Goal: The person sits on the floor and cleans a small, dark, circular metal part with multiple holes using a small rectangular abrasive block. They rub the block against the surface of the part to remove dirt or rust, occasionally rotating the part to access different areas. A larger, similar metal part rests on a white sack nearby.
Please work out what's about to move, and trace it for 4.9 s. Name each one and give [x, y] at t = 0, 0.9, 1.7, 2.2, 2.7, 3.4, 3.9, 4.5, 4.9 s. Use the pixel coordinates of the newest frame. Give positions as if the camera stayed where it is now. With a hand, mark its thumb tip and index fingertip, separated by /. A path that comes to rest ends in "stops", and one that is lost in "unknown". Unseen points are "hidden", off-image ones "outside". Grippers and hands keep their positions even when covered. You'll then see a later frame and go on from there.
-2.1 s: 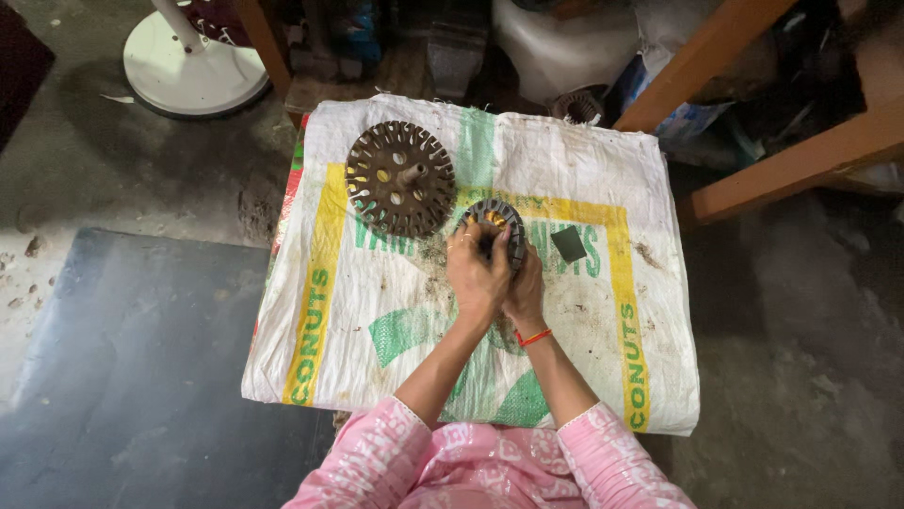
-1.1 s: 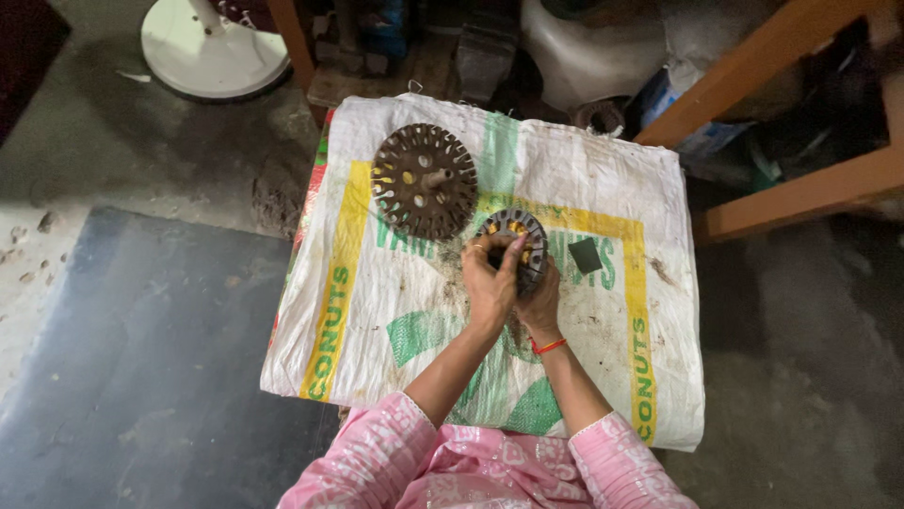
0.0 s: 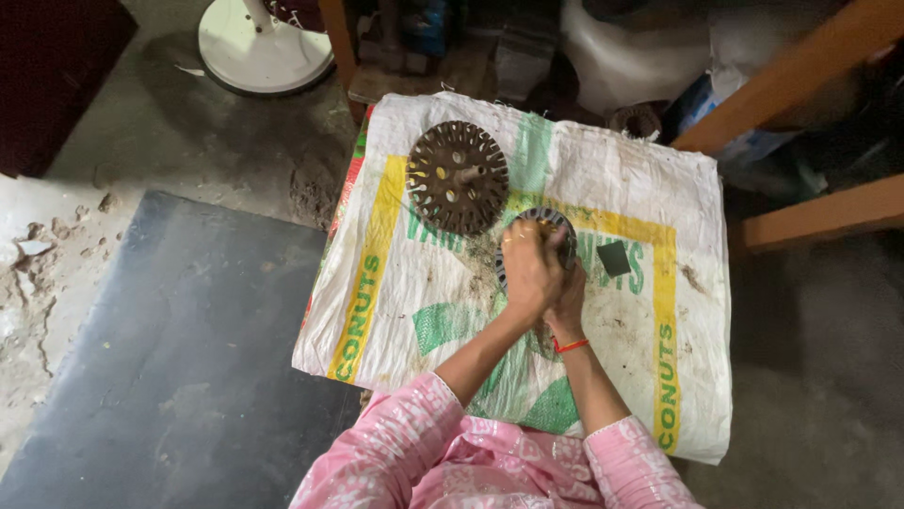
small dark slotted metal disc with shaft: [537, 249] [547, 263] [548, 259] [547, 255] [547, 259] [554, 260] [550, 254] stops
left hand: [554, 231]/[545, 238] [544, 248]/[542, 236] [572, 301]/[553, 246] [565, 295]/[547, 253] [568, 296]/[559, 254] [572, 301]/[552, 243] [542, 289]/[560, 239] [524, 272]/[541, 247] [528, 277]/[535, 255]
right hand: [529, 276]/[552, 257] [589, 260]/[580, 255] [574, 269]/[571, 265] [571, 276]/[570, 268] [570, 282]/[565, 273] [578, 272]/[572, 274] [570, 275]/[561, 250] [555, 281]/[558, 274] [548, 273]/[566, 256]

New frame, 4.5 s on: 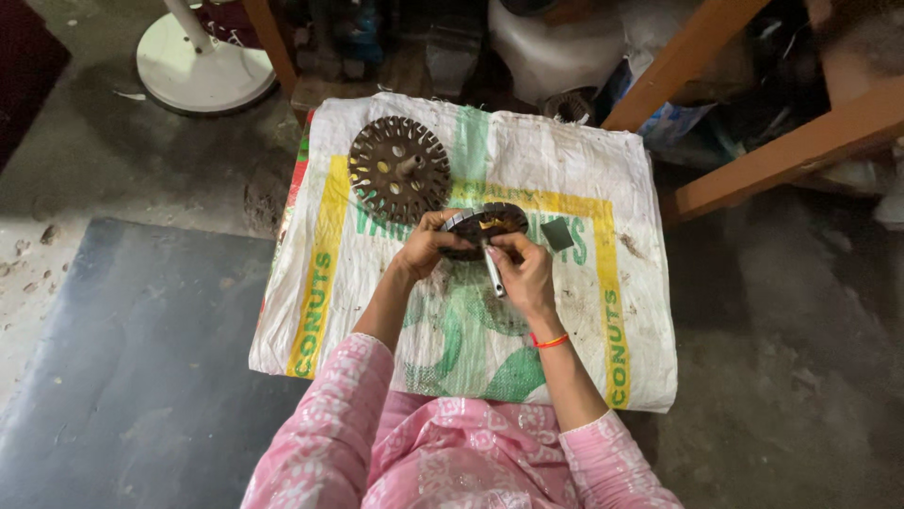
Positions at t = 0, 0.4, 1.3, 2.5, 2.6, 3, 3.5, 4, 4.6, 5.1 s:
small dark slotted metal disc with shaft: [483, 230] [476, 227] [463, 221] stops
right hand: [491, 250]/[493, 243] [479, 240]/[492, 222] [460, 215]/[472, 211] [463, 214]/[472, 208] [463, 214]/[470, 209] [465, 217]/[471, 215] [465, 218]/[472, 219] [474, 217]/[482, 208] [479, 218]/[485, 206] [467, 219]/[484, 210]

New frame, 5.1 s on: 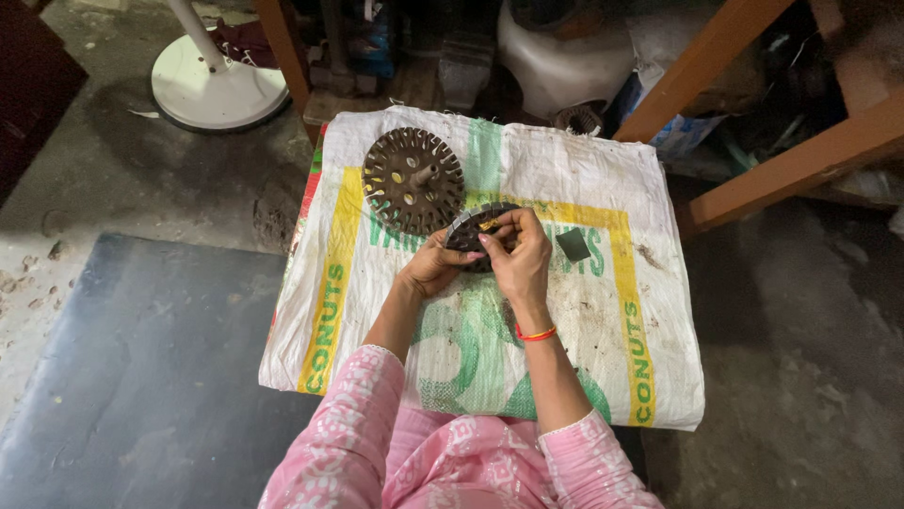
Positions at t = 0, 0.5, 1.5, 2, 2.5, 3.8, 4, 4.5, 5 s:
small dark slotted metal disc with shaft: [482, 236] [483, 237] [490, 239] [493, 240] [517, 248] [526, 254] [528, 258] stops
left hand: [474, 257]/[479, 233] [474, 258]/[479, 233] [474, 269]/[484, 234] [471, 275]/[486, 235] [514, 287]/[509, 252] [536, 256]/[526, 259] [534, 259]/[527, 266] [531, 261]/[531, 249] [530, 258]/[532, 252]
right hand: [482, 234]/[500, 224] [484, 233]/[494, 235] [497, 236]/[497, 239] [504, 241]/[505, 246] [535, 251]/[534, 257] [531, 263]/[531, 249] [531, 264]/[523, 258] [536, 268]/[531, 266] [539, 270]/[533, 266]

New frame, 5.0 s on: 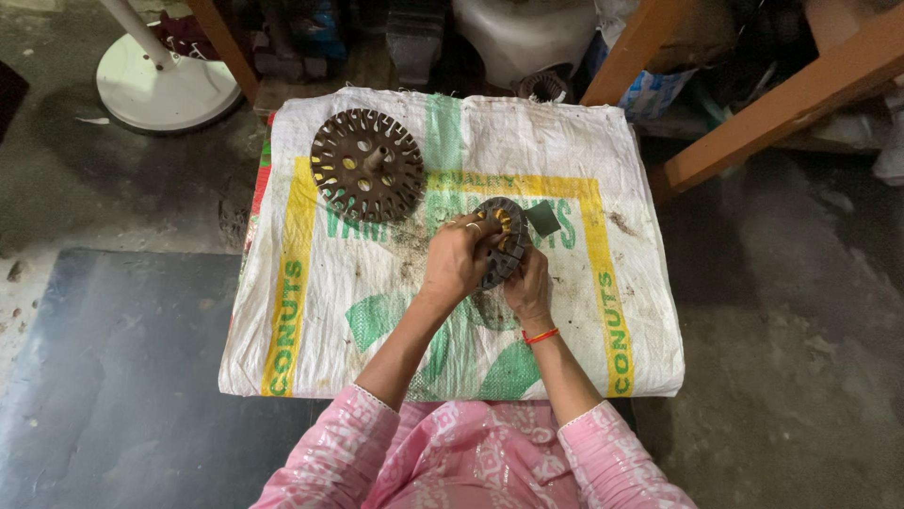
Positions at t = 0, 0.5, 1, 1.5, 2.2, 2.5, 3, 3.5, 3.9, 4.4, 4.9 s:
small dark slotted metal disc with shaft: [499, 242] [500, 239] [498, 241] [497, 240] [498, 242] [497, 245] [490, 252] [477, 236] [472, 235] stops
left hand: [495, 236]/[497, 230] [488, 241]/[495, 227] [496, 233]/[499, 224] [506, 226]/[496, 227] [491, 222]/[485, 232] [476, 230]/[473, 219] [492, 235]/[464, 213] [477, 213]/[450, 193] [457, 214]/[445, 192] [475, 232]/[455, 201] [470, 227]/[457, 203]

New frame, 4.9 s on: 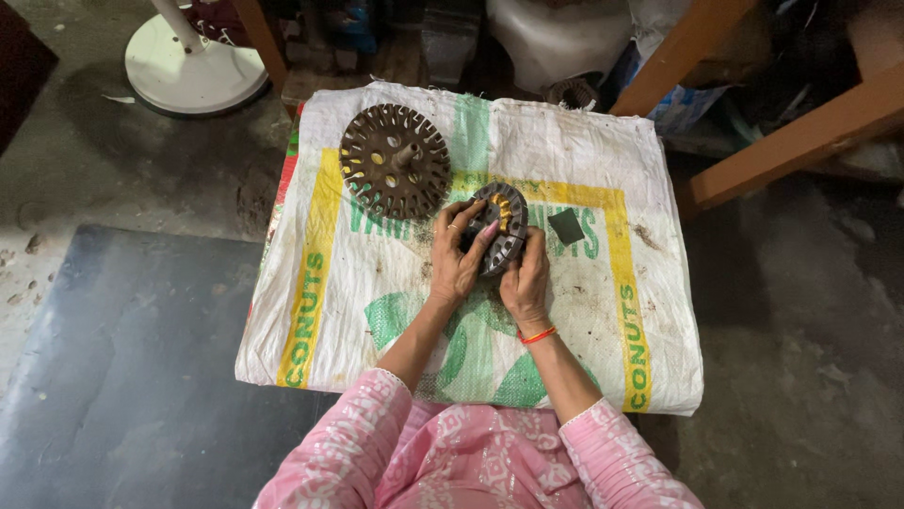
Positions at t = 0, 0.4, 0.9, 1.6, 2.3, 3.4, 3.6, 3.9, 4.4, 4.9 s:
left hand: [492, 228]/[481, 203] [491, 232]/[490, 211] [506, 222]/[499, 232] [500, 229]/[490, 237] [491, 233]/[487, 233] [516, 259]/[496, 202] [524, 265]/[493, 199] [519, 262]/[490, 199] [519, 257]/[492, 198] [520, 256]/[503, 203]
right hand: [514, 245]/[517, 231] [511, 244]/[515, 230] [500, 239]/[506, 226] [497, 239]/[501, 223] [498, 240]/[496, 228] [517, 241]/[512, 231] [517, 242]/[509, 230] [515, 224]/[510, 230] [515, 233]/[509, 225] [514, 229]/[515, 220]

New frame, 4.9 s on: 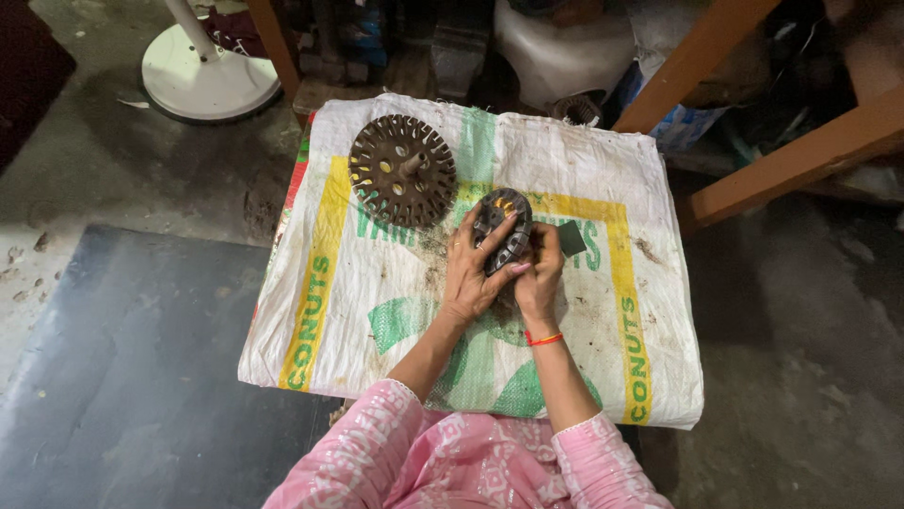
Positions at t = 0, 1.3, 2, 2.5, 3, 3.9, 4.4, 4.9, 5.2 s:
left hand: [528, 269]/[512, 216] [526, 263]/[507, 211] [480, 237]/[482, 221] stops
right hand: [523, 242]/[523, 234] [530, 238]/[525, 228] [510, 249]/[504, 241] [504, 221]/[522, 200] [499, 213]/[516, 205] [496, 213]/[512, 209] stops

